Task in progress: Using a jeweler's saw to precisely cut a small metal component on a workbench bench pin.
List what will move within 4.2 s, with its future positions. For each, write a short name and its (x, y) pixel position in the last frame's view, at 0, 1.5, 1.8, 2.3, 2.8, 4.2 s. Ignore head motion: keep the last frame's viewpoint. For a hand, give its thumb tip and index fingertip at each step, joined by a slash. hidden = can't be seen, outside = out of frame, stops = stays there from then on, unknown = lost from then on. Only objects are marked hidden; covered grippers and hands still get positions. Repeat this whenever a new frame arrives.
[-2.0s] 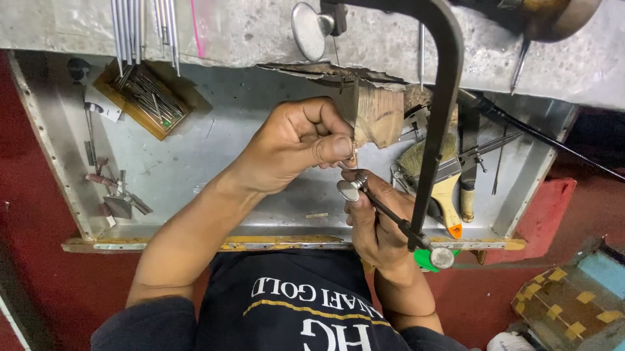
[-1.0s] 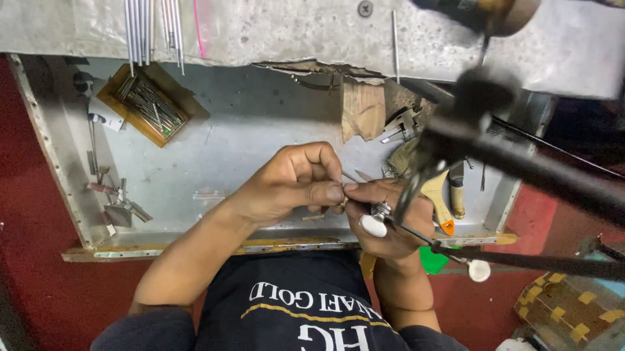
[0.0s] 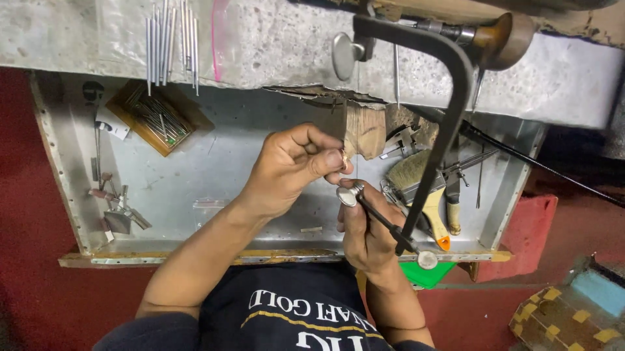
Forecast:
jeweler's saw with dark metal frame: (449, 127) (423, 136) (423, 143) (428, 133) (427, 138) (427, 132)

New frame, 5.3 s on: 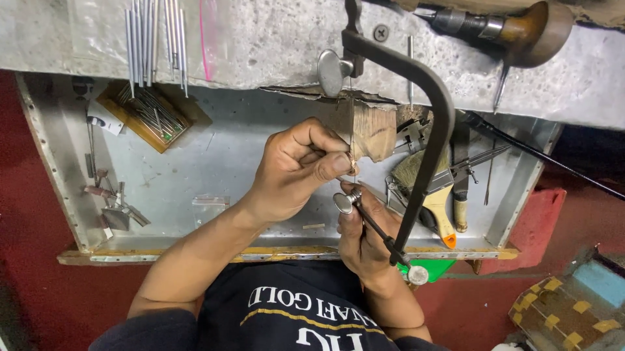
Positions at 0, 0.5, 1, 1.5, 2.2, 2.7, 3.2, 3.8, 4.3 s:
jeweler's saw with dark metal frame: (436, 141) (428, 149) (429, 148) (434, 141) (433, 142) (430, 145) (428, 145) (423, 143) (418, 142)

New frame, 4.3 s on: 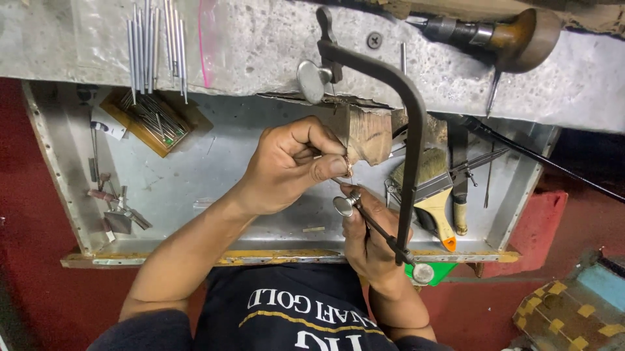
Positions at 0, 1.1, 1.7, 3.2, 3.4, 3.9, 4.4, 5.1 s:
jeweler's saw with dark metal frame: (414, 144) (411, 144) (411, 145) (406, 144) (405, 146) (404, 146) (402, 145) (399, 143)

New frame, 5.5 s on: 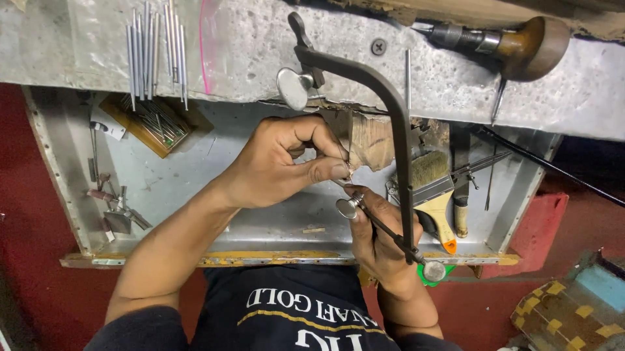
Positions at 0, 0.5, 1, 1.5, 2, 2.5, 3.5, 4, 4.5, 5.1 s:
jeweler's saw with dark metal frame: (401, 146) (402, 147) (399, 148) (399, 152) (393, 151) (389, 148) (604, 252) (453, 165) (437, 151) (447, 146)
right hand: (354, 206)/(346, 185) (357, 206)/(344, 186) (358, 207)/(343, 185) (356, 206)/(344, 185) (356, 207)/(344, 186) (357, 206)/(350, 188) (374, 243)/(376, 198) (363, 222)/(368, 190) (353, 215)/(359, 184) (352, 212)/(358, 180)

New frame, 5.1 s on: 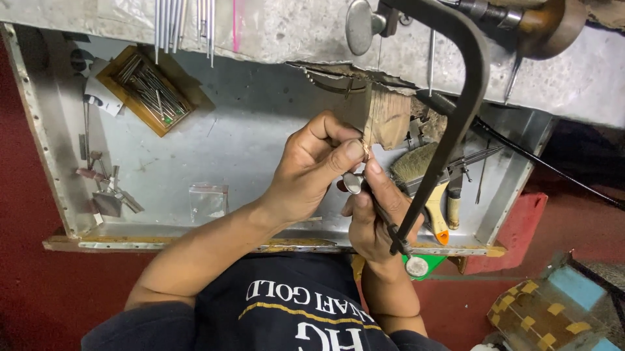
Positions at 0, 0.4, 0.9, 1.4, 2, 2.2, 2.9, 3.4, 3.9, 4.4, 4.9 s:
jeweler's saw with dark metal frame: (459, 127) (450, 149) (449, 160) (444, 159) (458, 133) (444, 159) (456, 132) (457, 134) (454, 138) (443, 150) (436, 161)
right hand: (361, 191)/(369, 160) (361, 204)/(367, 177) (360, 208)/(366, 182) (358, 204)/(364, 177) (362, 201)/(368, 170) (360, 208)/(366, 181) (365, 201)/(370, 172) (364, 201)/(369, 171) (361, 203)/(366, 173) (360, 207)/(365, 176) (360, 210)/(365, 180)

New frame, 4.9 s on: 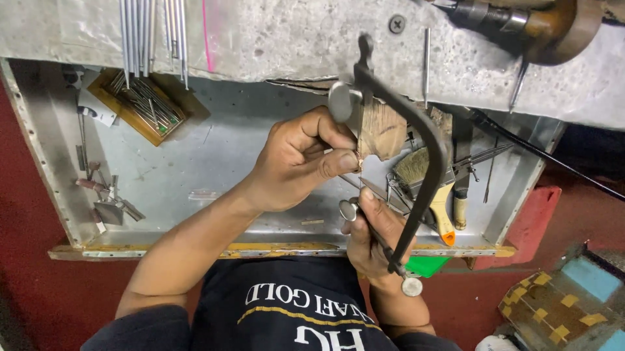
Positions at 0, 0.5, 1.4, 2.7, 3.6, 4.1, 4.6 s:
jeweler's saw with dark metal frame: (436, 168) (436, 169) (436, 164) (430, 157) (415, 145) (408, 158) outside
left hand: (352, 158)/(351, 152) (352, 158)/(351, 152) (354, 160)/(353, 153) (356, 160)/(353, 151) (355, 159)/(352, 153) (356, 157)/(353, 149) (360, 226)/(361, 214)
right hand: (359, 219)/(363, 188) (356, 219)/(360, 189) (360, 218)/(363, 186) (364, 210)/(364, 183) (363, 207)/(360, 179) (369, 209)/(364, 183) (361, 219)/(380, 196)

